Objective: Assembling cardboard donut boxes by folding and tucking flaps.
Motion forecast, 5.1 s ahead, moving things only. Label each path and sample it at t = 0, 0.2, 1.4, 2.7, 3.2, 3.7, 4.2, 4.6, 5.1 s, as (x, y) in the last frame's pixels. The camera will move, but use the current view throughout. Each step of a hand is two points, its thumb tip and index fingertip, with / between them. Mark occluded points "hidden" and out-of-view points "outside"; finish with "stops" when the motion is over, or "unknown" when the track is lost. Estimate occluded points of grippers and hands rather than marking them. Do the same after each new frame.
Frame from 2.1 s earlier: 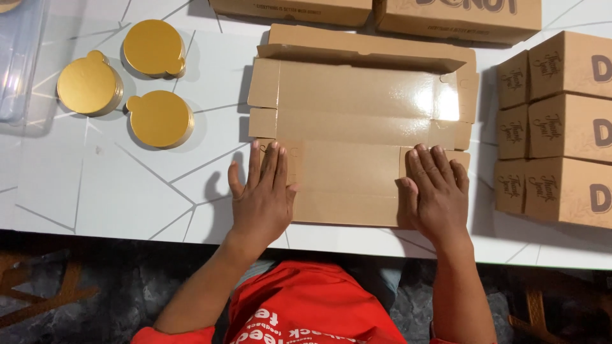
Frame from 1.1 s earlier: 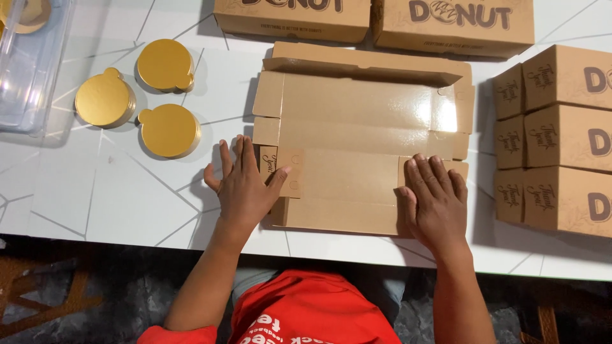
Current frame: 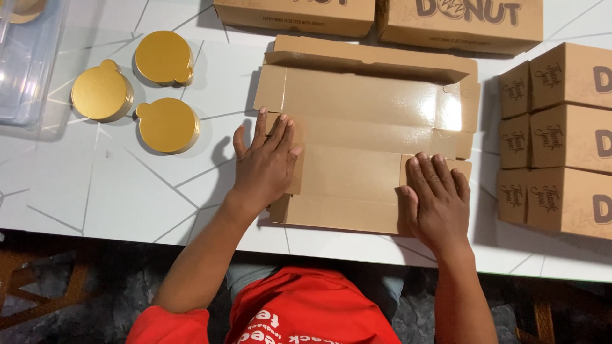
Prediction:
right hand: (404, 188)/(410, 161) (404, 188)/(410, 161) (397, 174)/(418, 144) (417, 150)/(429, 132) (433, 96)/(449, 74) (429, 98)/(451, 78) (443, 91)/(429, 95) (407, 112)/(425, 87) (416, 123)/(423, 100)

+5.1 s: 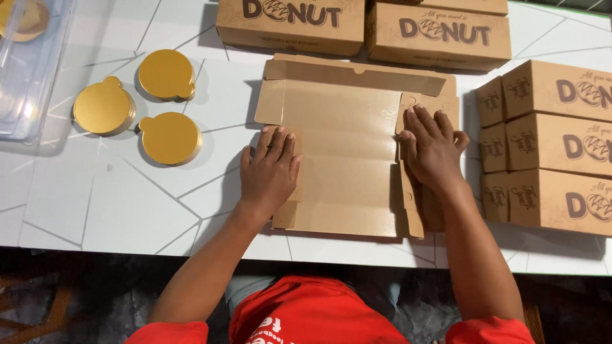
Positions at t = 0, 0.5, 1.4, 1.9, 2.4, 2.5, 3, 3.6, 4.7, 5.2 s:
left hand: (298, 156)/(291, 138) (281, 100)/(277, 87) (291, 102)/(297, 101) (292, 110)/(295, 97) (292, 121)/(289, 102) (293, 110)/(289, 90) (294, 118)/(289, 98) (294, 113)/(290, 92) (285, 95)/(260, 69) (291, 92)/(297, 76)
right hand: (405, 133)/(410, 112) (402, 133)/(409, 110) (402, 133)/(408, 109) (400, 129)/(407, 108) (397, 135)/(404, 111) (398, 135)/(405, 112) (397, 135)/(405, 112) (390, 140)/(403, 115) stops

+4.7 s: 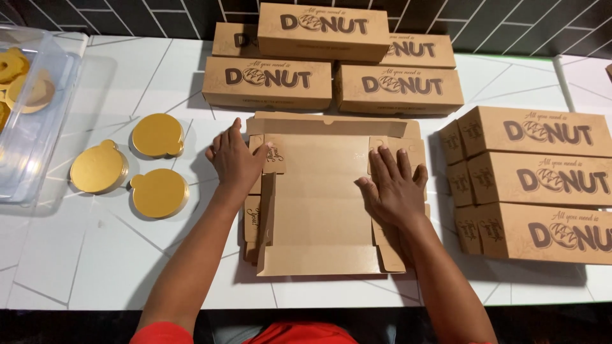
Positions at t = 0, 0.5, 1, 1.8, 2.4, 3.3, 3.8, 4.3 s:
left hand: (266, 146)/(243, 125) (271, 144)/(276, 129) stops
right hand: (362, 178)/(374, 153) (362, 178)/(374, 154) (359, 183)/(371, 157) (354, 193)/(369, 168) (384, 148)/(418, 131) (375, 142)/(377, 128) (376, 149)/(380, 136) (370, 149)/(377, 134)

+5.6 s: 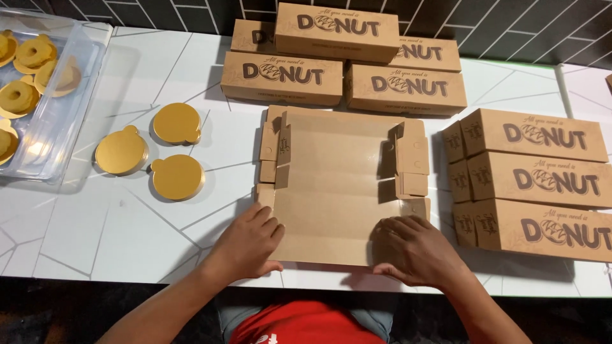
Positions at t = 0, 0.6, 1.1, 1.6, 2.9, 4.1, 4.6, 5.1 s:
left hand: (286, 269)/(275, 233) (283, 229)/(271, 211) (279, 244)/(254, 212) (274, 239)/(268, 216) (260, 215)/(258, 208) (266, 214)/(260, 206) (273, 214)/(262, 197) (266, 211)/(257, 186)
right hand: (371, 270)/(376, 233) (390, 243)/(395, 228) (393, 249)/(399, 230) (392, 250)/(399, 231) (291, 234)/(285, 223) (290, 229)/(278, 215) (287, 229)/(284, 218) (308, 231)/(304, 225)

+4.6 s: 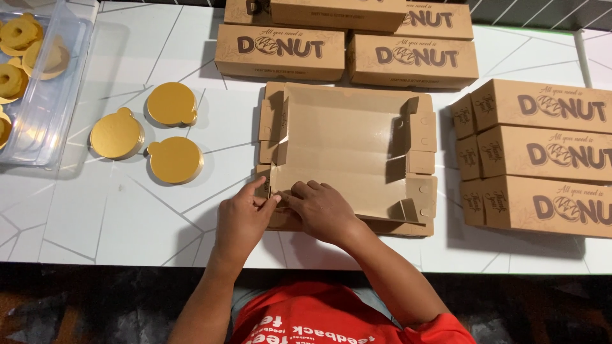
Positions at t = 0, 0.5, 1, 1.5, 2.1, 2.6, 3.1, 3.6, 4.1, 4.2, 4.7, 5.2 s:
brown cardboard donut box blank: (340, 157) (341, 155) (342, 156) (338, 157) (343, 180) (341, 190) (343, 188) stops
left hand: (276, 196)/(263, 179) (268, 193)/(258, 168) (284, 190)/(264, 163) (284, 123)/(275, 124) (277, 170)/(282, 148) (276, 179)/(280, 159) (270, 172)/(266, 156) (267, 168)/(257, 158) stops
right hand: (290, 211)/(287, 201) (312, 214)/(307, 208) (323, 227)/(324, 202) (324, 215)/(325, 207) (321, 214)/(326, 211) (318, 189)/(304, 182) (272, 178)/(280, 171) (277, 178)/(276, 171) (273, 178)/(274, 166) stops

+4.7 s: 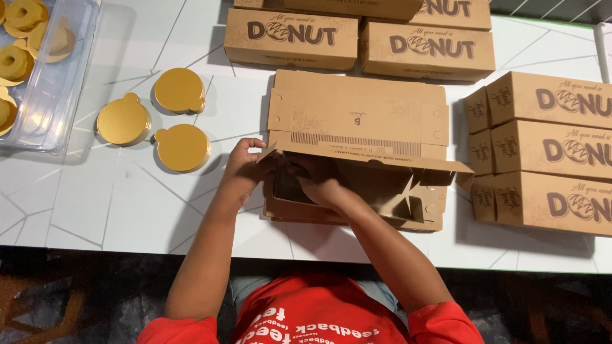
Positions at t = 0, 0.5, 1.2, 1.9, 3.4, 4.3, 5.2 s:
left hand: (279, 158)/(264, 147) (279, 159)/(262, 149) (278, 162)/(261, 151) (285, 157)/(267, 144) (330, 217)/(336, 210) (396, 217)/(403, 206) (406, 216)/(409, 205)
right hand: (288, 169)/(285, 159) (284, 170)/(284, 157) (280, 172)/(281, 157) (294, 176)/(301, 179) (409, 215)/(415, 204) (407, 214)/(421, 196) (435, 200)/(445, 184)

